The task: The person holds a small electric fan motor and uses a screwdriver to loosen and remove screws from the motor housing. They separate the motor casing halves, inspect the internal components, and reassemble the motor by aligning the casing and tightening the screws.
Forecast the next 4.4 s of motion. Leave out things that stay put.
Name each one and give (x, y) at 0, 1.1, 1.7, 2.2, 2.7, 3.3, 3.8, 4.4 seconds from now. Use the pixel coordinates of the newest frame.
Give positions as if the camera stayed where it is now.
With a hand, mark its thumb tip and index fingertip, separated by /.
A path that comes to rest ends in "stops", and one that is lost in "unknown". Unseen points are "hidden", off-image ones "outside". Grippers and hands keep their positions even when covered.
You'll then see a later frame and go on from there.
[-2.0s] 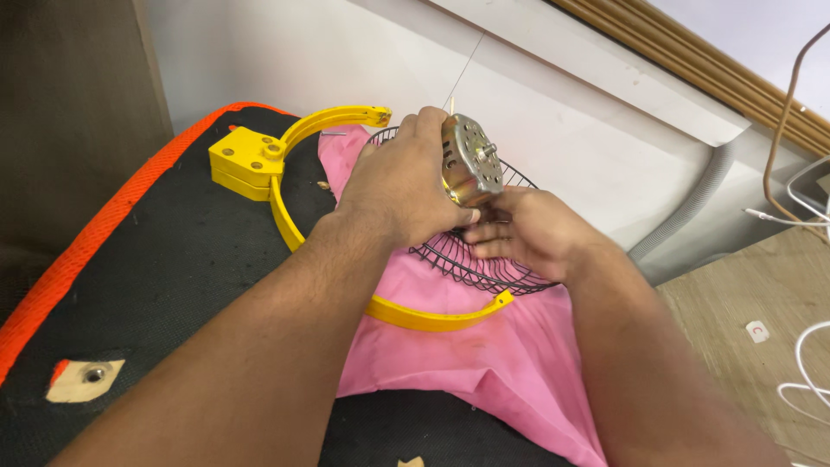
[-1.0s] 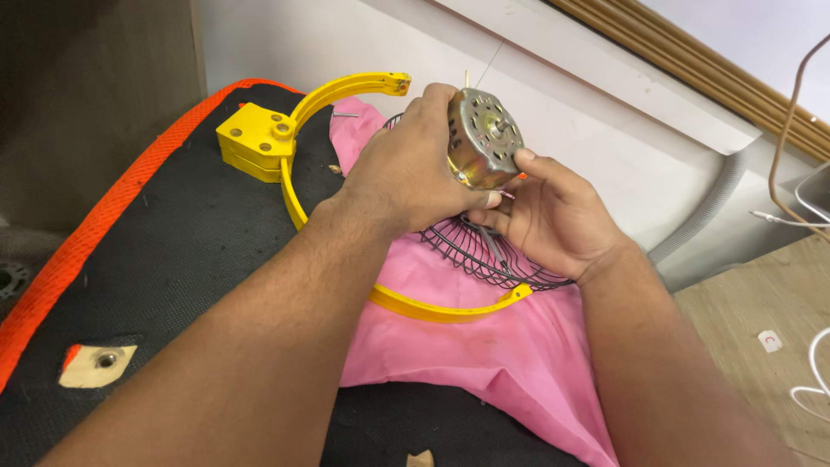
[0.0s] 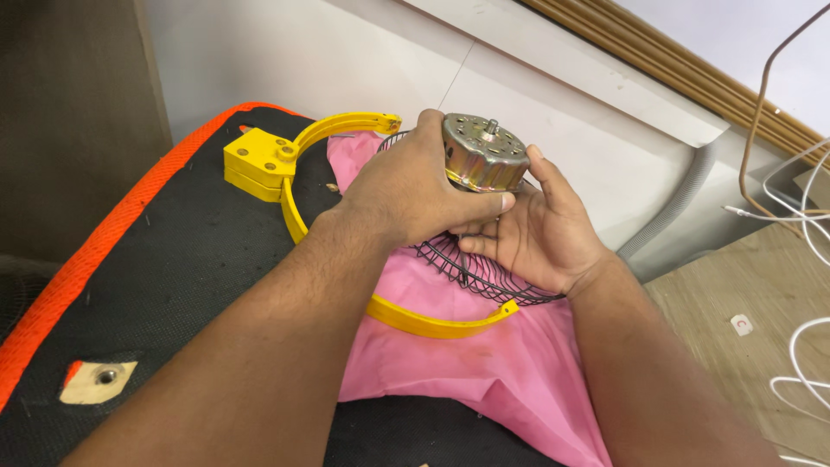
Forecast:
left hand: (508, 207)/(442, 138) (503, 215)/(455, 123) (506, 208)/(445, 134) (502, 204)/(441, 140) (504, 203)/(446, 135) (501, 193)/(436, 135) (497, 195)/(437, 138) (509, 199)/(445, 133)
right hand: (537, 145)/(460, 174) (513, 185)/(459, 190) (529, 178)/(498, 165) (529, 186)/(523, 173) (535, 182)/(521, 173) (527, 178)/(515, 162) (537, 175)/(523, 163) (542, 184)/(528, 166)

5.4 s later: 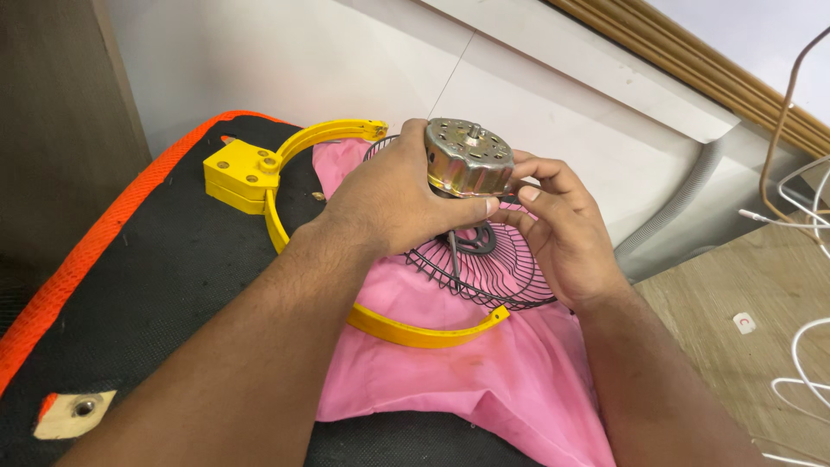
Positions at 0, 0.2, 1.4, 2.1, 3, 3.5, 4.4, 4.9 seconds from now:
right hand: (529, 191)/(520, 176) (522, 197)/(515, 183) (515, 198)/(515, 178) (523, 184)/(517, 181) (524, 183)/(518, 179) (526, 185)/(518, 179) (528, 187)/(519, 178) (502, 208)/(480, 209)

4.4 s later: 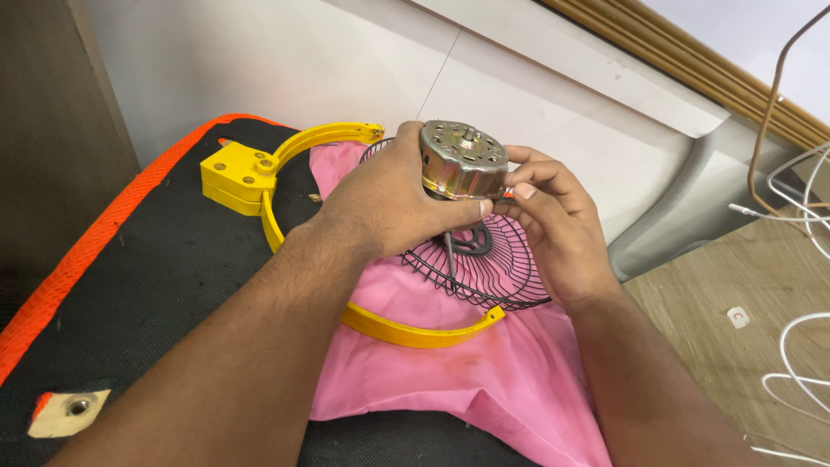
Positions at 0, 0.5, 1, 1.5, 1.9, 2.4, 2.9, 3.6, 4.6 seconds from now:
metal electric fan motor: (462, 165) (463, 165) (460, 163) (462, 164) (467, 167) (472, 170) (470, 168) (472, 171) (506, 238)
left hand: (485, 219)/(426, 147) (492, 216)/(428, 147) (487, 213)/(422, 147) (490, 212)/(425, 148) (493, 217)/(431, 146) (496, 221)/(438, 144) (488, 224)/(433, 147) (491, 224)/(439, 145) (478, 280)/(453, 218)
right hand: (524, 188)/(515, 179) (499, 208)/(478, 210) (494, 211)/(487, 212) (521, 191)/(492, 205) (522, 175)/(498, 211) (527, 168)/(493, 215) (523, 172)/(507, 185) (516, 194)/(510, 193) (561, 178)/(546, 181)

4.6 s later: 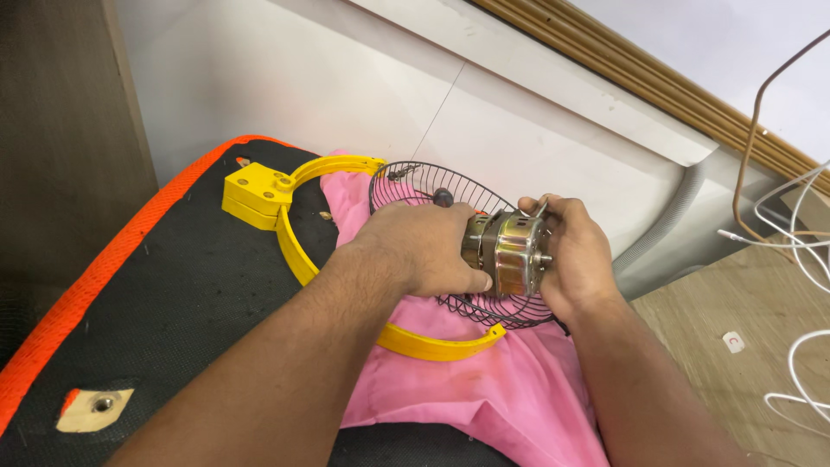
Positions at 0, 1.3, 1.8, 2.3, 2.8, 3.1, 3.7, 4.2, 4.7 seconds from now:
metal electric fan motor: (506, 253) (499, 255) (497, 253) (478, 199) (469, 209) (463, 204) stops
left hand: (481, 291)/(456, 233) (504, 281)/(464, 215) (496, 281)/(467, 215) (470, 243)/(479, 172) (475, 232)/(478, 205) (467, 227)/(449, 147) (473, 240)/(440, 174) stops
right hand: (557, 198)/(543, 201) (529, 210)/(511, 220) (535, 207)/(517, 216) (530, 205)/(512, 213) (519, 207)/(503, 218) (516, 208)/(502, 216) (515, 202)/(502, 208) (508, 197)/(500, 201) (503, 209)/(497, 209)

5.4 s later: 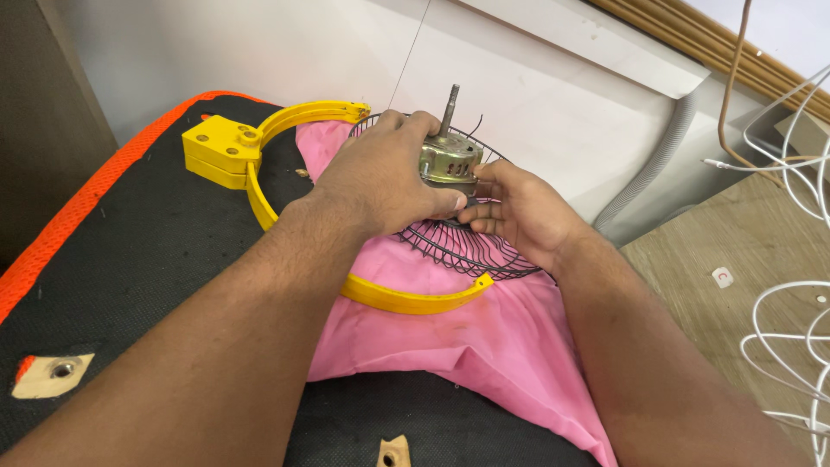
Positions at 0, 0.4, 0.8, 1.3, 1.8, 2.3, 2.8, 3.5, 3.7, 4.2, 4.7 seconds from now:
red and black screwdriver: hidden hidden hidden hidden (461, 192) (504, 143) (553, 85) (531, 73) (507, 77) (515, 71) (503, 64)
left hand: (450, 207)/(430, 129) (450, 215)/(422, 130) (437, 196)/(446, 94) (448, 204)/(462, 163) (451, 207)/(461, 165) (451, 204)/(467, 162) (450, 203)/(470, 131) (455, 200)/(459, 138) (467, 191)/(456, 144) (460, 189)/(452, 136) (450, 212)/(438, 128)
right hand: (483, 166)/(460, 178) (482, 180)/(467, 182) (457, 215)/(449, 198) (443, 209)/(447, 184) (456, 208)/(460, 206) (501, 150)/(489, 150) (510, 118)/(537, 86) (492, 119)/(516, 86) (478, 123)/(471, 125) (488, 119)/(475, 122) (472, 115)/(461, 108)

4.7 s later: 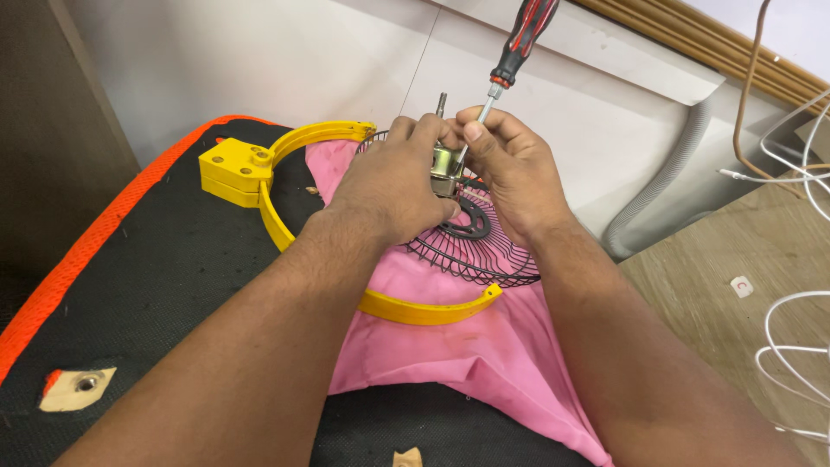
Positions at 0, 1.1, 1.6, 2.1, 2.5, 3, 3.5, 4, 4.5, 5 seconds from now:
red and black screwdriver: (502, 78) (502, 73) (505, 76) (517, 82) (554, 95) (507, 112) (478, 108) (473, 113) (491, 107) (538, 90)
left hand: (454, 221)/(441, 140) (454, 216)/(442, 139) (459, 218)/(447, 143) (460, 216)/(448, 142) (451, 211)/(444, 144) (437, 193)/(448, 136) (403, 186)/(420, 124) (428, 205)/(402, 146) (423, 189)/(423, 139) (444, 202)/(432, 151)
right hand: (473, 127)/(463, 121) (467, 136)/(461, 130) (473, 132)/(466, 134) (474, 130)/(472, 134) (519, 120)/(508, 129) (499, 145)/(479, 151) (490, 145)/(477, 160) (496, 146)/(488, 164) (512, 140)/(497, 151) (503, 126)/(482, 133)

